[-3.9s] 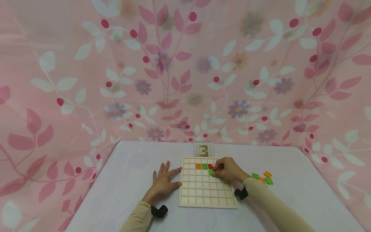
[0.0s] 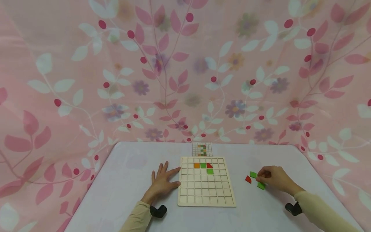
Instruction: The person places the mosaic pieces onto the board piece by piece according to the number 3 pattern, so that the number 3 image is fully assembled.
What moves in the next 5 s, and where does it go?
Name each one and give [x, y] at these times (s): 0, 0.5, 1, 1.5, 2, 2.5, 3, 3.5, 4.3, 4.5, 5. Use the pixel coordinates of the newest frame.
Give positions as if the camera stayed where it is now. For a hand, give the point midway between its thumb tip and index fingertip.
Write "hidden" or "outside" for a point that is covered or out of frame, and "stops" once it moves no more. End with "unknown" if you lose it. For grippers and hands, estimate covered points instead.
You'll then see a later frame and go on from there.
orange square tile: [259, 180] [259, 181] [259, 183] [259, 183] [259, 182] [259, 181] [252, 178] [241, 174] [224, 174] [220, 174] [214, 176]
right hand: [257, 181] [257, 183] [260, 185] [259, 186] [261, 186] [261, 184] [254, 180] [243, 177] [225, 176] [222, 175] [216, 177]

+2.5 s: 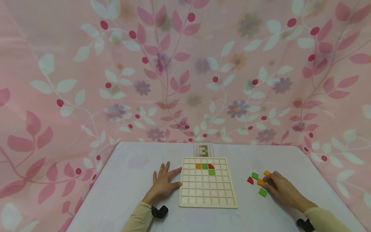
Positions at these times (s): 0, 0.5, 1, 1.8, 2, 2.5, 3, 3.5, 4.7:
orange square tile: [261, 182] [254, 179] [243, 175] [225, 175] [222, 174] [216, 176] [213, 177] stops
right hand: [263, 185] [256, 181] [245, 178] [227, 176] [224, 176] [217, 178] [215, 179] stops

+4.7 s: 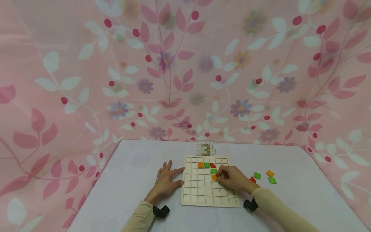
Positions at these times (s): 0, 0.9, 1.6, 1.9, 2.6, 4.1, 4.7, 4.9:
green square tile: [257, 175] [257, 175] [258, 175] [258, 175] [257, 175] [235, 171] [223, 172] [219, 172]
right hand: [216, 180] [224, 176] [253, 175] [257, 178] [258, 179] [237, 173] [225, 174] [221, 173]

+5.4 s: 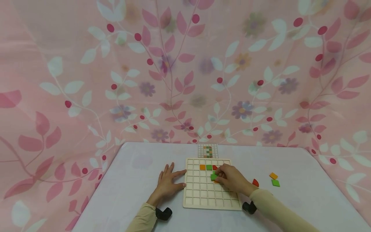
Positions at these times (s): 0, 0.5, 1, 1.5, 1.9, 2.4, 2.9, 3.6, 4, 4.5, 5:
right hand: [215, 178] [212, 180] [211, 180] [210, 182] [210, 182] [210, 182] [213, 179] [244, 176] [265, 178] [274, 184] [275, 187]

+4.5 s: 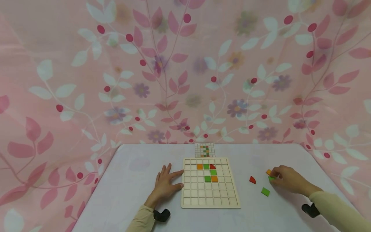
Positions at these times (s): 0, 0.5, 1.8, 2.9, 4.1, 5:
green square tile: [272, 179] [272, 181] [264, 179] [232, 176] [215, 185] [215, 186]
right hand: [270, 181] [272, 184] [266, 184] [234, 179] [216, 187] [217, 187]

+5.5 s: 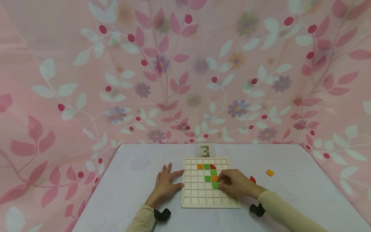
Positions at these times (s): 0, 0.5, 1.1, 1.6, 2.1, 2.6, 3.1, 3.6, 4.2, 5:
red quarter-circle tile: [253, 180] [253, 180] [253, 181] [252, 181] [251, 181] [246, 180] [237, 180] [226, 183] [219, 188] [216, 192]
right hand: [218, 185] [241, 180] [251, 185] [251, 185] [251, 185] [246, 183] [237, 184] [226, 186] [218, 191] [217, 194]

